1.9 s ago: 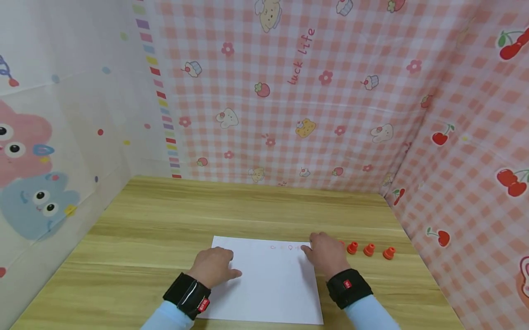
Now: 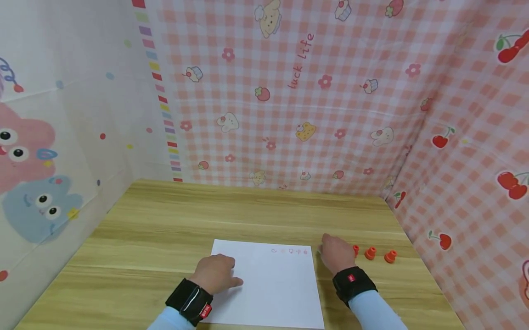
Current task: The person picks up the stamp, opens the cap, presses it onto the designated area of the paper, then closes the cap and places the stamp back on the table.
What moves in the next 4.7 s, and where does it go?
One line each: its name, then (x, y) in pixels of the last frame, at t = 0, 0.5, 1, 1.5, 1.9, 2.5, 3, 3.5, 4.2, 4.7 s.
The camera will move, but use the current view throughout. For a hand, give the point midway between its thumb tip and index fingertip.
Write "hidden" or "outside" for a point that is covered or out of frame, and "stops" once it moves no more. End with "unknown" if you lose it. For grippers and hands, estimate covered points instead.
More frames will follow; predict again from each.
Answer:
teal stamp: hidden (311, 242) (297, 247) (282, 254) (270, 258) (265, 260) (263, 262) (263, 261) (260, 264) (263, 259)
teal stamp cap: hidden hidden (294, 251) (278, 258) (265, 262) (259, 263) (258, 264) (256, 265) stops
left hand: (237, 273) (240, 271) (245, 269) (252, 264) (258, 262) (260, 264) (260, 267) (260, 267) (260, 270) (257, 267)
right hand: (318, 244) (306, 242) (294, 245) (277, 251) (266, 254) (260, 255) (261, 256) (258, 257) (259, 258) (261, 251)

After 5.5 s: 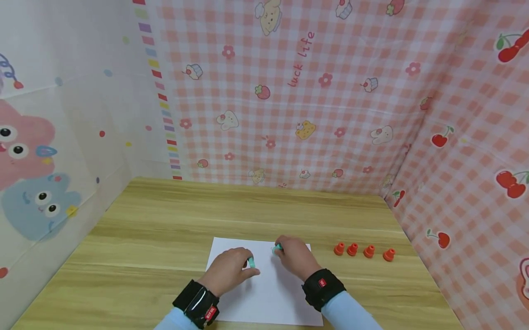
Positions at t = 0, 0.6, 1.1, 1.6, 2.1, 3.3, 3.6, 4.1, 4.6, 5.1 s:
teal stamp: (278, 247) (273, 252) (272, 253) (272, 253) (273, 253) (276, 246) (281, 239) (283, 239) (270, 250) (264, 256)
right hand: (273, 246) (272, 249) (271, 250) (270, 251) (270, 251) (270, 246) (276, 237) (279, 235) (266, 246) (260, 252)

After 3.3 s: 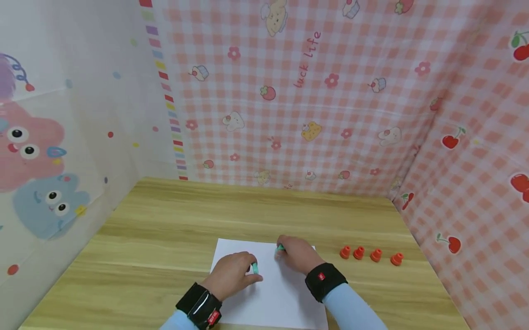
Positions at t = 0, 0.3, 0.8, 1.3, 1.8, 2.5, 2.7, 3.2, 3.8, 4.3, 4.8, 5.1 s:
teal stamp: (280, 247) (285, 241) (288, 241) (274, 252) (268, 258) (266, 261) (266, 261) (264, 261) (263, 256) (269, 240) (266, 235) (262, 233)
teal stamp cap: (255, 269) (255, 266) (259, 261) (259, 261) (260, 261) (258, 264) (258, 263) (256, 264) (258, 259) (266, 243) (264, 240) (261, 238)
left hand: (257, 269) (258, 268) (261, 263) (262, 262) (263, 263) (262, 267) (262, 265) (259, 267) (257, 261) (249, 274) stops
right hand: (275, 247) (280, 239) (284, 237) (271, 247) (264, 253) (260, 257) (260, 255) (258, 256) (259, 251) (265, 237) (264, 230) (261, 226)

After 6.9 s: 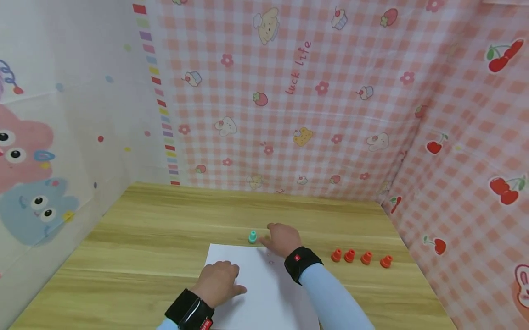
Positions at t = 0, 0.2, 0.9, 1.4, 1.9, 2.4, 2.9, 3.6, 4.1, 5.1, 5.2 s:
red stamp: (336, 255) (336, 255) (336, 255) (336, 255) (333, 252) (329, 250) (326, 247) (306, 250) (282, 259) (264, 268) (264, 268)
red stamp cap: (336, 258) (336, 258) (336, 258) (336, 258) hidden hidden hidden (300, 253) (276, 262) (256, 271) (256, 271)
left hand: (241, 281) (240, 281) (241, 284) (243, 284) (243, 285) (243, 286) (243, 285) (246, 282) (250, 277) (256, 274) (256, 274)
right hand: (263, 231) (272, 230) (321, 235) (332, 246) (331, 250) (331, 249) (320, 246) (299, 248) (277, 256) (256, 265) (256, 265)

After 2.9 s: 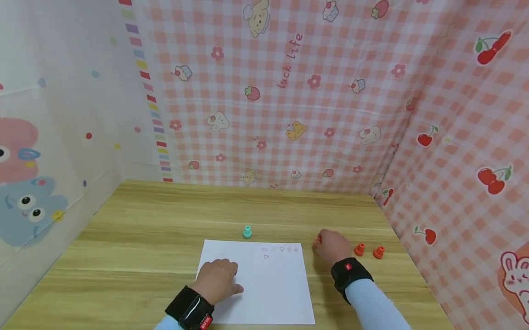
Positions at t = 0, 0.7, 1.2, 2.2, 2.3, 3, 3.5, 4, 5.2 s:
red stamp: (319, 241) (299, 244) (275, 254) (257, 263) (257, 263) (255, 268) (262, 257) (278, 243) (274, 251)
red stamp cap: hidden (294, 247) (269, 257) (250, 266) (250, 266) (248, 269) (246, 269) stops
left hand: (238, 280) (241, 277) (245, 273) (251, 269) (251, 269) (252, 272) (249, 273) stops
right hand: (314, 240) (293, 242) (271, 251) (250, 260) (250, 260) (255, 262) (260, 252) (276, 238) (271, 251)

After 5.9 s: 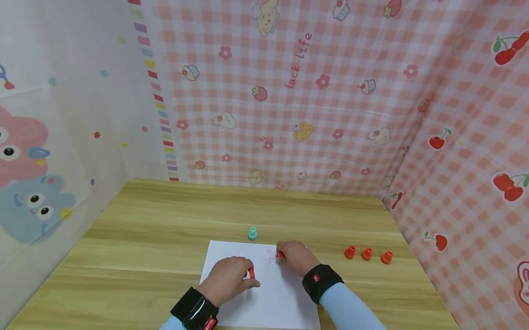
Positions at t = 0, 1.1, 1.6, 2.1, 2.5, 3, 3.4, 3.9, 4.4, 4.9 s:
red stamp: (279, 254) (279, 254) (279, 254) (279, 254) (280, 254) (290, 237) (291, 237) (271, 256) (263, 265) (262, 265)
right hand: (275, 254) (276, 253) (276, 252) (276, 253) (275, 252) (283, 235) (287, 233) (268, 251) (260, 259) (257, 261)

